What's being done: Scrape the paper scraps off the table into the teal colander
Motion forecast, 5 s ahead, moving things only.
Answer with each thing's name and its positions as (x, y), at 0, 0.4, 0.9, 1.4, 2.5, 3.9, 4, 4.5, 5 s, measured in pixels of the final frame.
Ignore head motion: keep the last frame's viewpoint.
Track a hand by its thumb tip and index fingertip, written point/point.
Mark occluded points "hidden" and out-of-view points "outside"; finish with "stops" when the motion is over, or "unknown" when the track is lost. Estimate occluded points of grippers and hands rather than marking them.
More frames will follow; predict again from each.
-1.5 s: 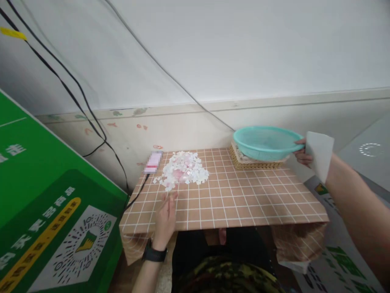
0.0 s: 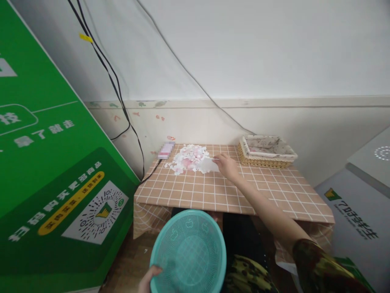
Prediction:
teal plastic colander: hidden (203, 250) (200, 239) (203, 239) (202, 239) (205, 235) stops
white plastic scraper: (208, 165) (209, 168) (213, 164) (211, 167) (220, 158) (208, 165) (211, 162) (214, 165) (213, 165)
right hand: (216, 161)/(214, 159) (218, 169)/(217, 169) (220, 168)/(221, 170) (217, 169)/(215, 167) (224, 162)/(225, 161) (214, 167)/(214, 166) (216, 165)/(216, 163) (219, 165)/(219, 164) (219, 167)/(219, 165)

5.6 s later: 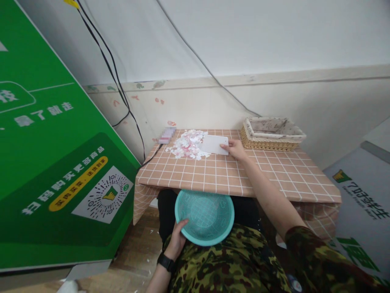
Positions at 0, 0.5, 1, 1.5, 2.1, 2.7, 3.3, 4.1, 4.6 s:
teal plastic colander: (204, 216) (204, 216) (204, 216) (203, 216) (203, 216) (203, 216) (203, 216) (195, 221) (193, 219)
white plastic scraper: (215, 145) (214, 147) (215, 148) (212, 153) (209, 151) (216, 150) (222, 146) (222, 156) (211, 165)
left hand: (185, 219)/(187, 213) (185, 217)/(187, 212) (185, 217)/(187, 211) (185, 217)/(187, 211) (185, 217)/(187, 211) (185, 217)/(187, 213) (184, 218)/(185, 213) (170, 215)/(174, 212) (168, 212)/(172, 210)
right hand: (220, 146)/(219, 145) (220, 147)/(219, 145) (221, 150)/(219, 147) (218, 152)/(215, 149) (215, 151)/(213, 149) (222, 149)/(220, 147) (228, 148)/(227, 146) (229, 158)/(229, 157) (219, 167)/(221, 169)

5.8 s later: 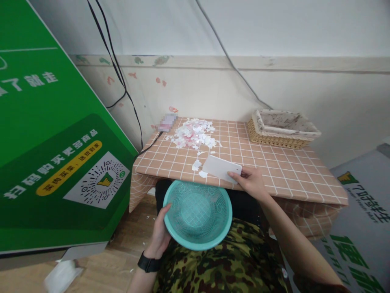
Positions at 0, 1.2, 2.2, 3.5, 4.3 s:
teal plastic colander: (197, 213) (192, 211) (190, 210) (188, 210) (201, 211)
white plastic scraper: (222, 169) (214, 169) (216, 175) (227, 150) (212, 144)
left hand: (171, 206)/(175, 202) (163, 203)/(169, 200) (162, 203)/(167, 200) (161, 203)/(166, 200) (176, 207)/(182, 203)
right hand: (231, 173)/(230, 175) (223, 172)/(228, 179) (225, 183)/(228, 189) (236, 154)/(238, 161) (220, 147)/(225, 154)

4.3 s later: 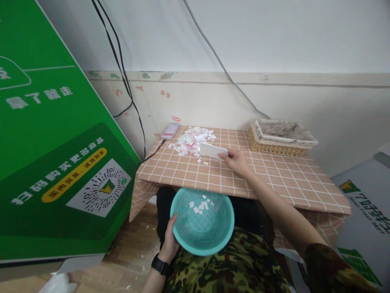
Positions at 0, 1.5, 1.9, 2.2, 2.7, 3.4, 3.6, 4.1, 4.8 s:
white plastic scraper: (213, 151) (214, 156) (219, 156) (218, 155) (218, 156) (217, 158) (217, 157) (216, 159) (223, 163)
right hand: (221, 155)/(226, 161) (223, 157)/(224, 160) (227, 155)/(223, 153) (226, 156)/(223, 154) (226, 156)/(223, 153) (225, 158)/(221, 155) (224, 159)/(221, 156) (225, 159)/(222, 157) (232, 164)/(228, 162)

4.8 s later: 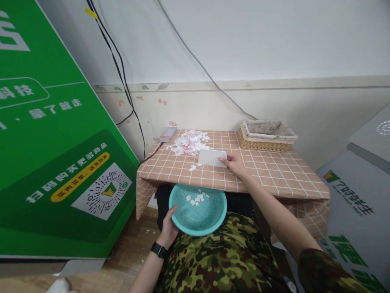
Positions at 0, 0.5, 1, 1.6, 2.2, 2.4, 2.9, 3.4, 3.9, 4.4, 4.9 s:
teal plastic colander: (198, 208) (193, 208) (189, 208) (195, 211) stops
white plastic scraper: (213, 158) (204, 163) (202, 162) (219, 146) (218, 148) (218, 150) (219, 150) (218, 152) (220, 150) (219, 152) (215, 154)
left hand: (177, 207)/(181, 202) (171, 209)/(174, 204) (166, 207)/(170, 202) (173, 209)/(177, 205) stops
right hand: (220, 158)/(218, 157) (212, 163)/(213, 167) (213, 162)/(213, 164) (226, 148)/(226, 149) (226, 150)/(225, 150) (226, 150)/(224, 149) (227, 150)/(224, 148) (226, 151)/(223, 149) (227, 150)/(225, 148) (226, 152)/(224, 150) (224, 154)/(222, 152)

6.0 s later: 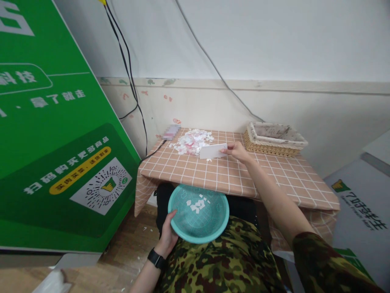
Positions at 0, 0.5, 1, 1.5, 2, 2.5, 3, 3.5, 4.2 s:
white plastic scraper: (213, 151) (223, 144) (223, 149) (219, 150) (217, 151) (218, 152) (215, 150) (213, 146) (216, 150)
right hand: (221, 151)/(221, 152) (229, 145)/(228, 147) (231, 150)/(229, 151) (227, 151)/(226, 151) (225, 151)/(224, 153) (227, 152)/(226, 153) (223, 150)/(222, 150) (221, 146)/(222, 149) (224, 150)/(225, 154)

